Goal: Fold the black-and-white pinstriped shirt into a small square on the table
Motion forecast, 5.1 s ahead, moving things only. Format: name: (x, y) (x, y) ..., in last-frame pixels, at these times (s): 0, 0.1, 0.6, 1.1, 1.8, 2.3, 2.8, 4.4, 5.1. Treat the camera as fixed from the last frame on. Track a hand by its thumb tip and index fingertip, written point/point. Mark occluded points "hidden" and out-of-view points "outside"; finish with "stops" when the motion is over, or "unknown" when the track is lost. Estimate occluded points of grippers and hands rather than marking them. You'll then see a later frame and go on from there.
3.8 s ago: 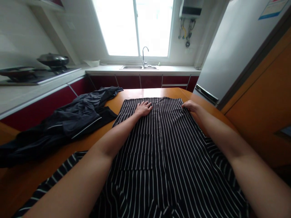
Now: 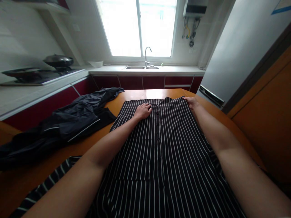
black-and-white pinstriped shirt: (161, 160) (161, 161) (160, 160) (161, 159) (165, 159) (167, 160) (167, 159) (170, 160) (170, 159)

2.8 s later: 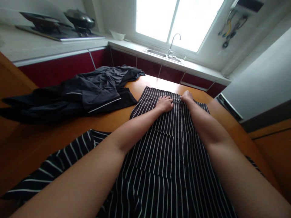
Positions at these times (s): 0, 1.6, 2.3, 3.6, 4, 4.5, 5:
left hand: (174, 103)/(174, 101) (174, 103)/(173, 101) (174, 103)/(173, 101) (174, 103)/(173, 101) (173, 103)/(172, 100) (173, 102)/(172, 100) (185, 113)/(186, 108)

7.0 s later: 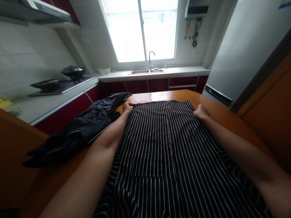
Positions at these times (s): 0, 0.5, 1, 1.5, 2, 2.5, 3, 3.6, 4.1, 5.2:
black-and-white pinstriped shirt: (170, 159) (170, 156) (170, 154) (171, 160) (171, 159) (175, 160) (174, 178) (180, 192) (176, 185) (174, 169)
left hand: (132, 106)/(132, 104) (155, 113)/(155, 109) (146, 130)/(148, 122) (142, 189)/(153, 169) outside (88, 216)/outside outside outside outside (168, 210)/(176, 185)

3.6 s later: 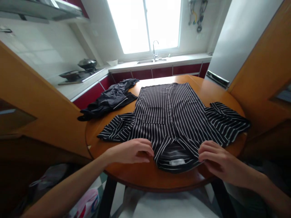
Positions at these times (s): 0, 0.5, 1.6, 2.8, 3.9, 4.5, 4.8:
left hand: (149, 159)/(152, 157) (136, 148)/(135, 151) (164, 133)/(170, 124) (156, 125)/(158, 121) (153, 122)/(156, 120) stops
right hand: (205, 161)/(199, 165) (205, 165)/(204, 171) (193, 141)/(189, 129) (159, 122)/(157, 116) stops

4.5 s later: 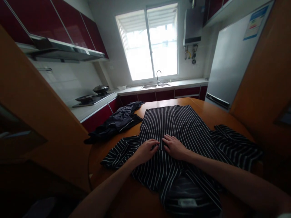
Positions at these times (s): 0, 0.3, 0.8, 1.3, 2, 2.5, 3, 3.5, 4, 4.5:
left hand: (159, 146)/(162, 144) (159, 146)/(162, 144) (158, 147)/(162, 145) (156, 144)/(159, 141) (114, 150)/(112, 145) (118, 168)/(120, 154) (116, 154)/(118, 156) (150, 122)/(147, 133) (146, 126)/(149, 127) (147, 133)/(145, 136)
right hand: (164, 147)/(162, 139) (165, 147)/(162, 139) (164, 147)/(161, 139) (164, 147)/(161, 139) (165, 147)/(162, 140) (165, 147)/(162, 140) (165, 147)/(162, 140) (170, 130)/(166, 127) (172, 138)/(168, 133) (176, 132)/(175, 125)

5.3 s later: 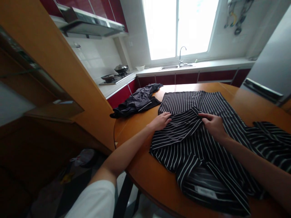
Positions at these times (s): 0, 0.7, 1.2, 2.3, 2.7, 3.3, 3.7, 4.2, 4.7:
left hand: (171, 120)/(172, 115) (160, 115)/(161, 116) (161, 114)/(160, 116) (169, 150)/(178, 140) (156, 150)/(165, 148) (171, 122)/(174, 117) (173, 126)/(175, 119) (175, 128)/(177, 121) (160, 115)/(159, 116)
right hand: (203, 119)/(198, 115) (199, 121)/(196, 116) (199, 121)/(200, 112) (188, 132)/(188, 122) (189, 132)/(188, 122) (182, 143)/(176, 131) (183, 146)/(176, 134) (182, 135)/(177, 128) (185, 132)/(184, 123)

